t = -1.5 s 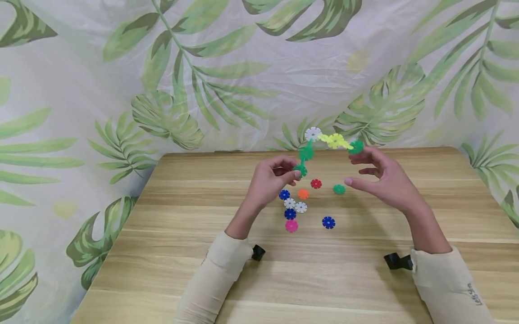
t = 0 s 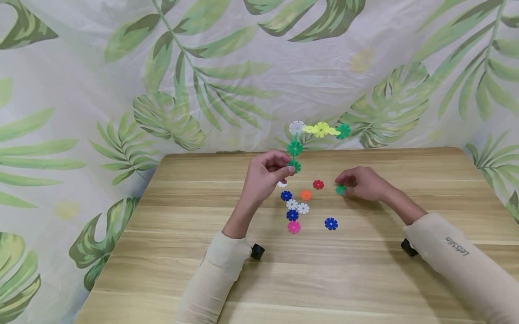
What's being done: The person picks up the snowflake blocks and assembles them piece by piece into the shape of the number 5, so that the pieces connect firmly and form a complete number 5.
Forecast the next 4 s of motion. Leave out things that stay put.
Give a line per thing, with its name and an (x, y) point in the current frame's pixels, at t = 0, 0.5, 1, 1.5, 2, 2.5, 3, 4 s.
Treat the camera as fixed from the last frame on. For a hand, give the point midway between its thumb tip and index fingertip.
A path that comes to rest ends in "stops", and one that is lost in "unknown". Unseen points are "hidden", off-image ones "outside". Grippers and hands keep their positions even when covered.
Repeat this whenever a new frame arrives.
green snowflake block: (341, 190) (347, 181) (347, 171) (328, 168) (317, 166) stops
left hand: (283, 166) (283, 166) (285, 166) (288, 166) (291, 165) (292, 167) stops
right hand: (328, 188) (336, 178) (336, 171) (318, 168) (308, 168) stops

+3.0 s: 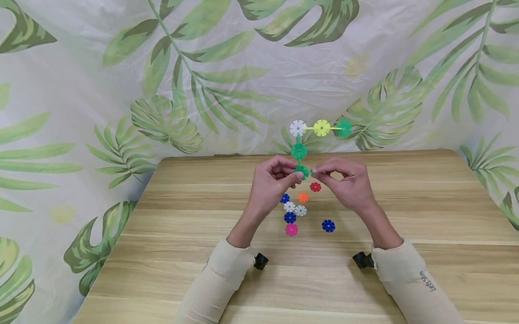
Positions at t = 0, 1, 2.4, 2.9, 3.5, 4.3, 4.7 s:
snowflake block assembly: (299, 151) (299, 151) (294, 152) (300, 145) (300, 147) (284, 141) (283, 140)
green snowflake block: (311, 171) (312, 170) (311, 170) (316, 166) (311, 170) (300, 162) (300, 160)
left hand: (290, 171) (292, 172) (298, 169) (297, 163) (298, 172) (284, 164) (283, 163)

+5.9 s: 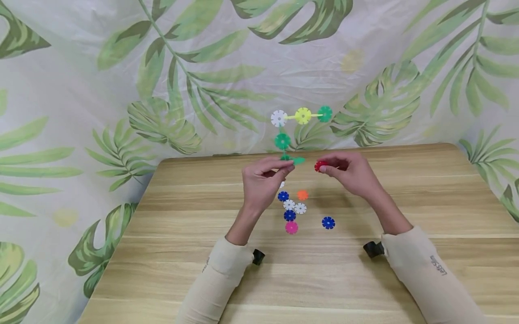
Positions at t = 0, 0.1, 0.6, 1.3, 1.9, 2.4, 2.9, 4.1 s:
snowflake block assembly: (282, 141) (285, 142) (289, 144) (290, 147) (291, 146) (289, 142) (291, 140) (277, 176)
green snowflake block: (298, 161) (300, 161) (304, 164) (304, 166) (303, 168) (303, 164) (307, 159) (293, 184)
red snowflake block: (319, 167) (320, 166) (318, 163) (316, 167) (315, 168) (314, 162) (321, 156) (302, 171)
right hand: (308, 167) (309, 165) (308, 162) (306, 164) (304, 165) (305, 160) (310, 155) (296, 169)

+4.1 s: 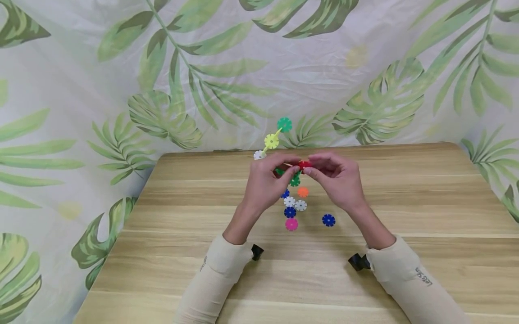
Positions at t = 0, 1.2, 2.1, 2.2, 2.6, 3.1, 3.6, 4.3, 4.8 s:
snowflake block assembly: (278, 172) (273, 171) (274, 173) (274, 173) (277, 175) (281, 178) (283, 174) (282, 182) (283, 186)
green snowflake block: (294, 180) (287, 177) (284, 178) (285, 178) (289, 181) (292, 184) (294, 177) (294, 187) (294, 191)
red snowflake block: (304, 167) (291, 161) (289, 162) (289, 162) (293, 165) (296, 168) (298, 167) (300, 170) (300, 174)
orange snowflake block: (302, 192) (302, 192) (305, 193) (307, 192) (311, 176) (313, 165) (310, 167) stops
left hand: (290, 164) (279, 160) (276, 161) (277, 162) (280, 164) (285, 166) (284, 166) (287, 168) (289, 172)
right hand: (298, 165) (294, 176) (293, 191) (295, 190) (300, 175) (303, 164) (301, 164) (303, 166) (302, 171)

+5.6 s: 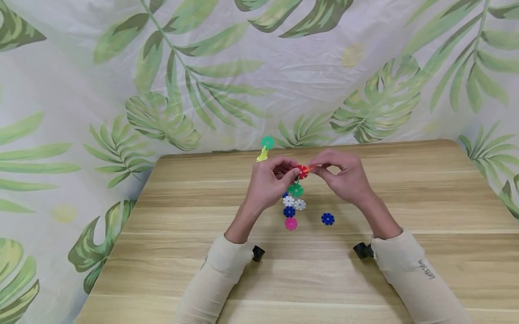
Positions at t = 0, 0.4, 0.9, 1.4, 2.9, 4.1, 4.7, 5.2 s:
snowflake block assembly: (285, 187) (288, 193) (291, 198) (290, 202) (272, 186) (271, 187) (274, 189) (277, 194)
green snowflake block: (296, 191) (303, 192) (309, 195) (308, 198) (289, 179) (289, 182) (291, 185) (295, 191)
red snowflake block: (302, 171) (303, 174) (307, 175) (306, 179) (284, 162) (282, 161) (286, 164) (292, 170)
orange snowflake block: (311, 167) (308, 169) (309, 168) (307, 170) (284, 152) (288, 154) (294, 160) (301, 166)
white snowflake block: (300, 204) (300, 204) (300, 204) (300, 204) (300, 204) (306, 191) (318, 166) (313, 159)
left hand: (289, 170) (290, 173) (295, 173) (295, 175) (274, 155) (277, 158) (283, 164) (288, 170)
right hand: (301, 169) (302, 167) (300, 168) (299, 168) (290, 194) (295, 191) (306, 164) (302, 157)

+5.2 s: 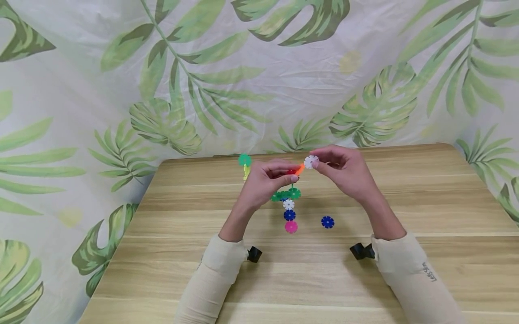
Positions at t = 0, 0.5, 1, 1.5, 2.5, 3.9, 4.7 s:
green snowflake block: (294, 193) (293, 195) (292, 195) (298, 195) (303, 195) (291, 183) (290, 183)
red snowflake block: (292, 173) (293, 175) (292, 174) (293, 176) (293, 180) (276, 169) (274, 170)
orange snowflake block: (300, 169) (300, 172) (299, 171) (300, 171) (295, 173) (276, 163) (275, 163)
white snowflake block: (311, 162) (308, 164) (306, 164) (305, 163) (299, 165) (277, 154) (275, 154)
left hand: (288, 173) (290, 175) (289, 174) (289, 174) (286, 166) (265, 154) (263, 154)
right hand: (302, 160) (299, 162) (296, 161) (295, 162) (292, 164) (292, 171) (304, 198)

